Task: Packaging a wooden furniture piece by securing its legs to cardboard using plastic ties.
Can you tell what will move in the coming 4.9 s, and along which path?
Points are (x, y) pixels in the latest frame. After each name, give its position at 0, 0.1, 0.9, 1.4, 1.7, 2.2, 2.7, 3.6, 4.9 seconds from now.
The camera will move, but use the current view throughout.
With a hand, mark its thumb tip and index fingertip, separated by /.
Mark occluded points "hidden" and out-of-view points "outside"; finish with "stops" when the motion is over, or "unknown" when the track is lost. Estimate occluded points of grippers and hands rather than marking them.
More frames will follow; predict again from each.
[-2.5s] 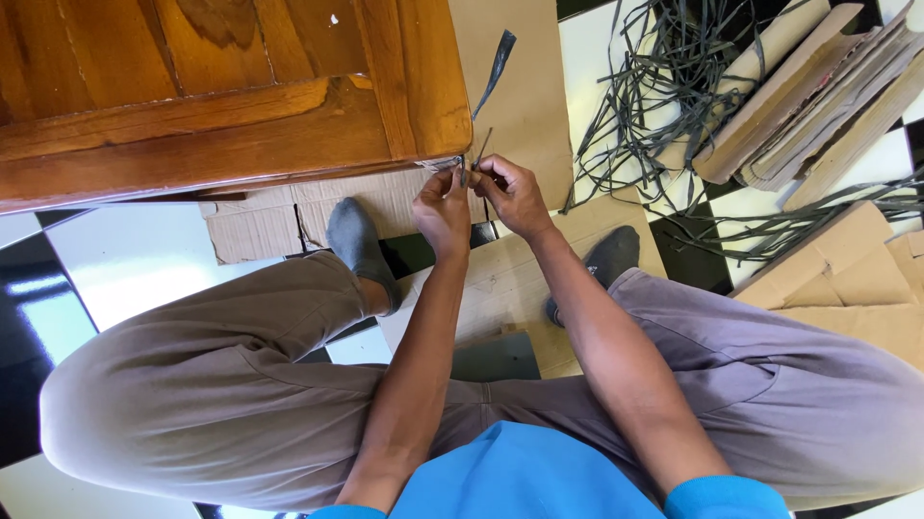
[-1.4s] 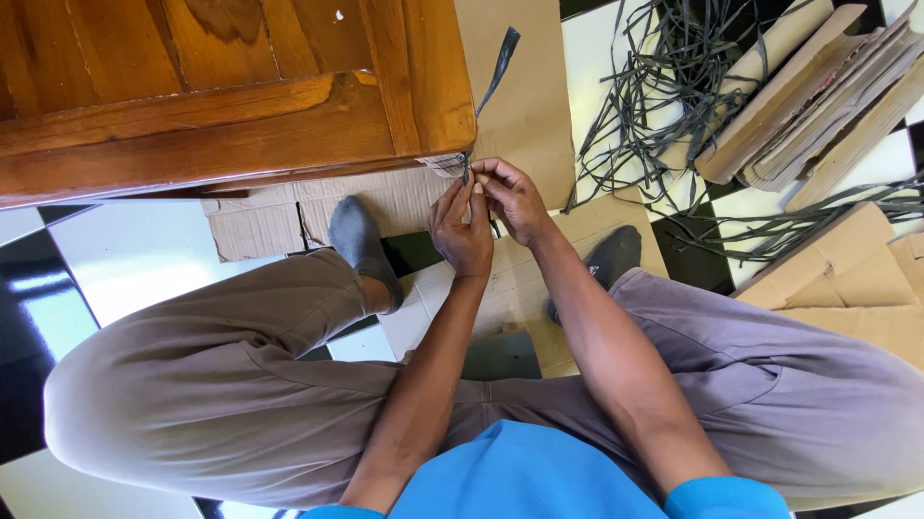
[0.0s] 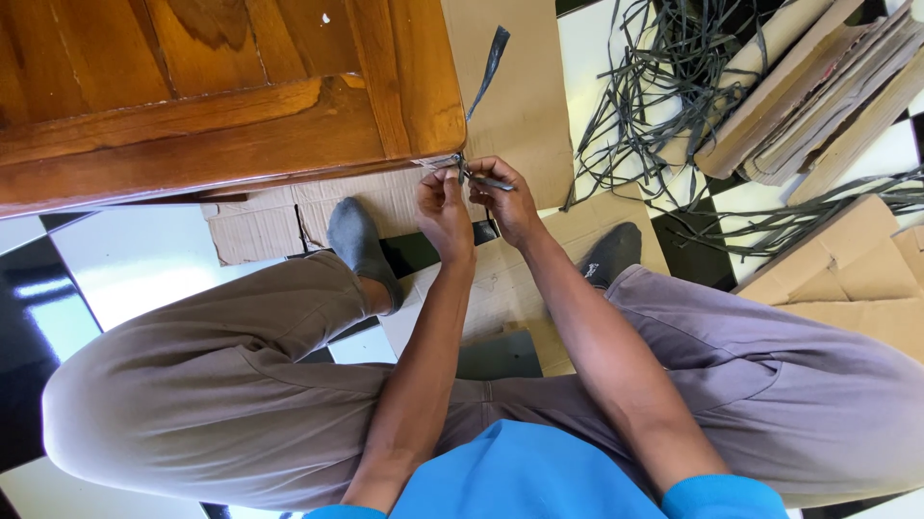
right hand: (473, 181)/(468, 165) (474, 182)/(467, 168) (473, 177)/(475, 164) (471, 157)/(470, 157) (475, 155)/(480, 152) (471, 159)/(467, 165) (469, 162)/(467, 169) (474, 173)/(472, 173) (461, 190)/(462, 191)

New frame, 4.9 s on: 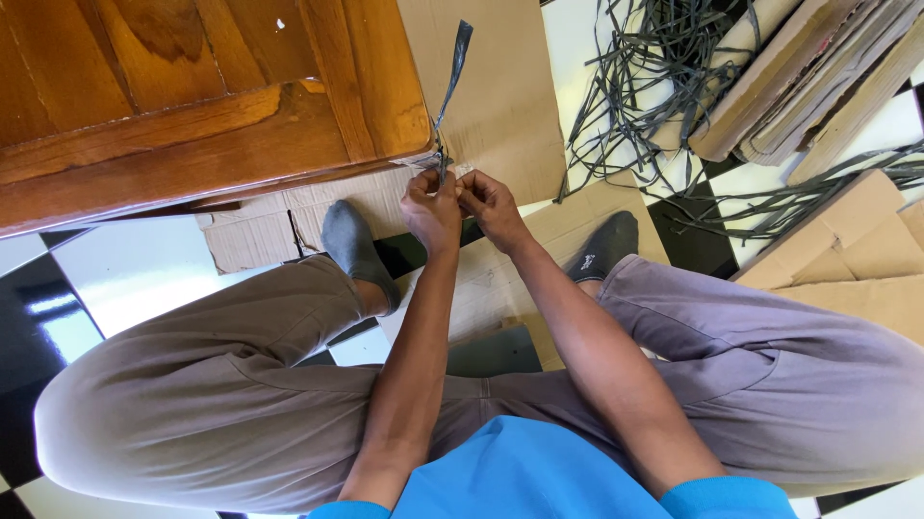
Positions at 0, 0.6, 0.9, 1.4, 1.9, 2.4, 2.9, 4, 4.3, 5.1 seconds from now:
black plastic tie: hidden hidden hidden hidden hidden hidden hidden (568, 164) (498, 195) (533, 176)
left hand: (448, 175)/(446, 180) (447, 177)/(444, 181) (448, 176)/(445, 182) (450, 174)/(447, 179) (455, 163)/(456, 174) (450, 165)/(452, 177) (452, 165)/(449, 177) (499, 215)/(497, 213) (491, 184)/(494, 186) (487, 216)/(488, 206)
right hand: (451, 191)/(453, 192) (471, 157)/(459, 161) (454, 153)/(455, 161) (469, 147)/(464, 157) (457, 180)/(457, 187) (455, 180)/(465, 193) (453, 189)/(463, 204) (552, 192)/(549, 177) (492, 209)/(489, 209) (530, 170)/(518, 166)

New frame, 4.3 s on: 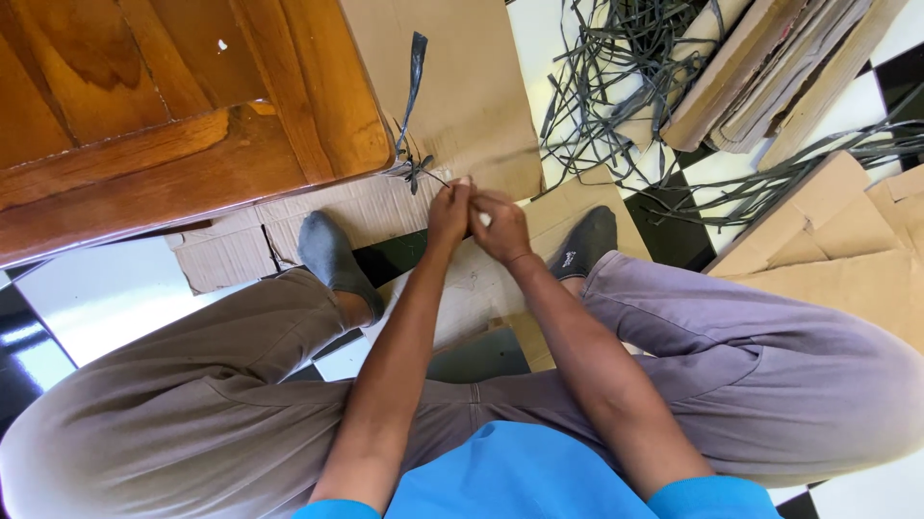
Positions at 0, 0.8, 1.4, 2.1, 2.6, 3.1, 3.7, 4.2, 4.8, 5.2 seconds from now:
black plastic tie: (476, 195) (510, 173) (483, 135) (426, 147) (425, 149) (426, 175) (440, 187) stops
left hand: (469, 183)/(472, 185) (467, 215)/(467, 206) (396, 181)/(394, 176) (401, 184)/(395, 177) (399, 178)/(392, 183) (404, 183)/(403, 188) (435, 193)/(434, 191) (443, 189)/(439, 192) (444, 191)/(440, 191) (446, 201)/(446, 197)
right hand: (470, 210)/(467, 209) (506, 168)/(495, 165) (488, 150)/(479, 138) (442, 161)/(423, 146) (435, 163)/(416, 133) (446, 167)/(452, 171) (445, 192)/(452, 187) (450, 216)/(443, 213) (451, 211)/(448, 196) (448, 203)/(428, 189)

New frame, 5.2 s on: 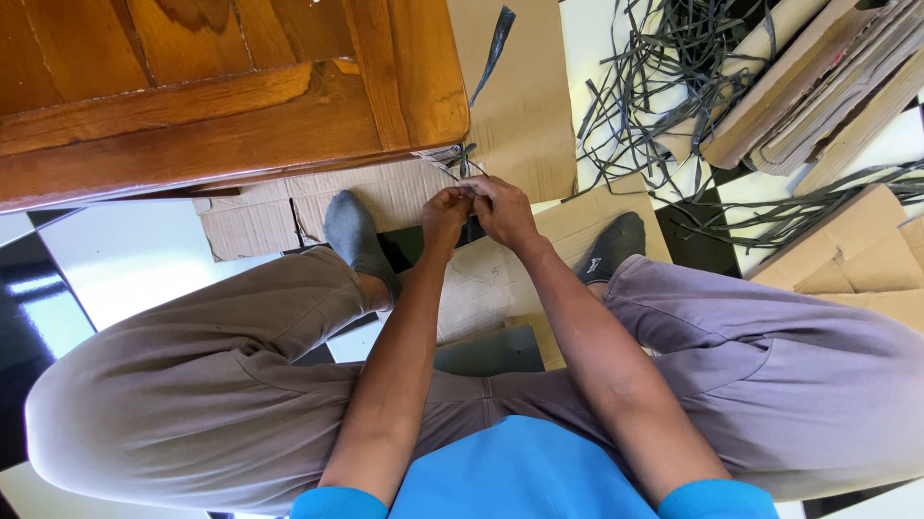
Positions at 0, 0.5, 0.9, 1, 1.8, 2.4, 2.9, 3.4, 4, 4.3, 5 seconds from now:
black plastic tie: (469, 189) (466, 184) (462, 178) (463, 177) (464, 179) (469, 167) (474, 164) (470, 162) (468, 167) stops
left hand: (470, 198)/(470, 194) (460, 187)/(464, 195) (447, 175)/(455, 176) (448, 174)/(456, 176) (462, 191)/(462, 189) (457, 189)/(458, 192) (463, 197)/(464, 204) (477, 194)/(476, 195) (482, 180)/(480, 188) (476, 173)/(475, 188) (463, 169)/(455, 178)
right hand: (476, 198)/(458, 183) (477, 192)/(466, 186) (471, 181)/(468, 182) (471, 178)/(470, 179) (478, 182)/(472, 179) (488, 150)/(493, 148) (490, 141)/(495, 142) (482, 162)/(481, 159) (478, 176)/(470, 166) (477, 175)/(473, 167) (468, 176)/(467, 173)

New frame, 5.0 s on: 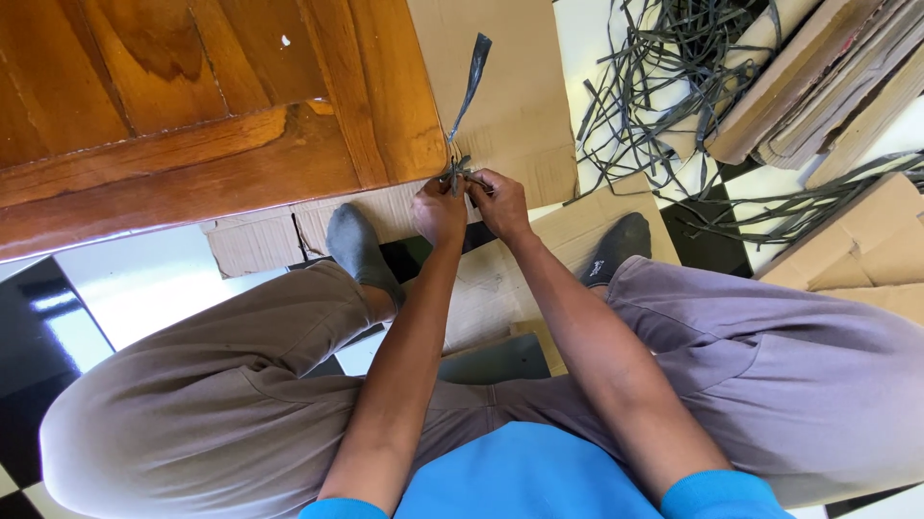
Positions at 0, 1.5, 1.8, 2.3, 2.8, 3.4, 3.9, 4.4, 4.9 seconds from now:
black plastic tie: (458, 177) (462, 176) (457, 173) (461, 172) (465, 173) (464, 174) (465, 171) (465, 88) (465, 88)
left hand: (459, 178)/(451, 187) (461, 187)/(458, 188) (462, 177)/(457, 180) (456, 181)/(455, 185) (466, 189)/(462, 191) (467, 188)/(465, 186) (464, 194)/(453, 184) (431, 192)/(427, 184) (278, 191)/(302, 195)
right hand: (463, 187)/(462, 183) (472, 182)/(463, 174) (469, 186)/(461, 179) (475, 181)/(476, 173) (483, 173)/(483, 170) (485, 181)/(483, 175) (489, 189)/(495, 176) (500, 174)/(498, 163) (510, 89)/(494, 67)

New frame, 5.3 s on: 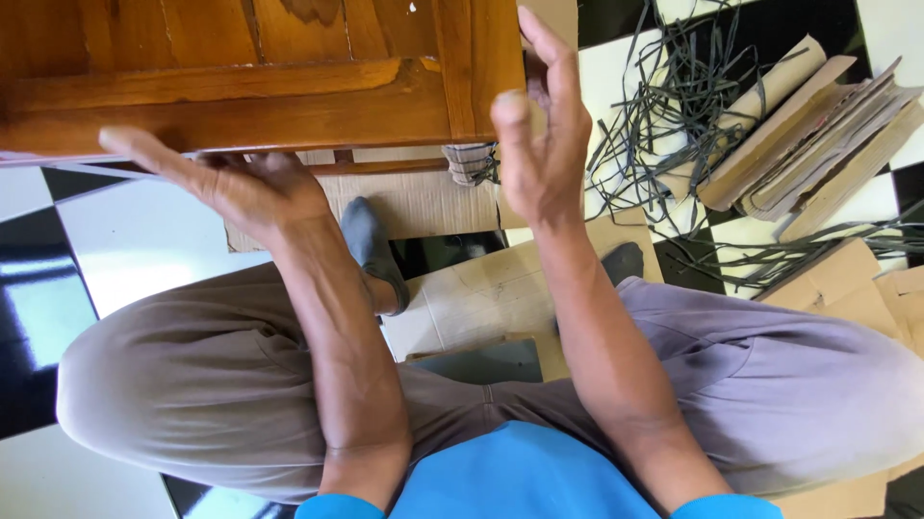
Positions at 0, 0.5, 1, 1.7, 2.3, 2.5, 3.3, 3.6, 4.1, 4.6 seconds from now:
varnished wooden chair: (267, 72) (296, 43) (258, 20) (234, 8) stops
tangled pile of black plastic ties: (674, 104) (674, 104) (674, 104) (674, 104) (677, 58) (676, 68) (691, 92) (689, 87) (682, 109) (695, 128)
left hand: (151, 161)/(119, 145) (215, 117)/(218, 80) (292, 76)/(308, 52) (557, 181)/(543, 157) (542, 199)/(517, 163) (545, 201)/(519, 164) (544, 205)/(515, 166) (546, 205)/(517, 166) (546, 208)/(515, 168) (553, 217)/(520, 173)
right hand: (513, 110)/(521, 17) outside/(576, 6) outside (650, 99)/(663, 56) (583, 113)/(591, 87) (585, 109)/(590, 89) (599, 111)/(609, 108) (605, 111)/(599, 108) (606, 169)/(611, 172) (633, 217)/(634, 212)

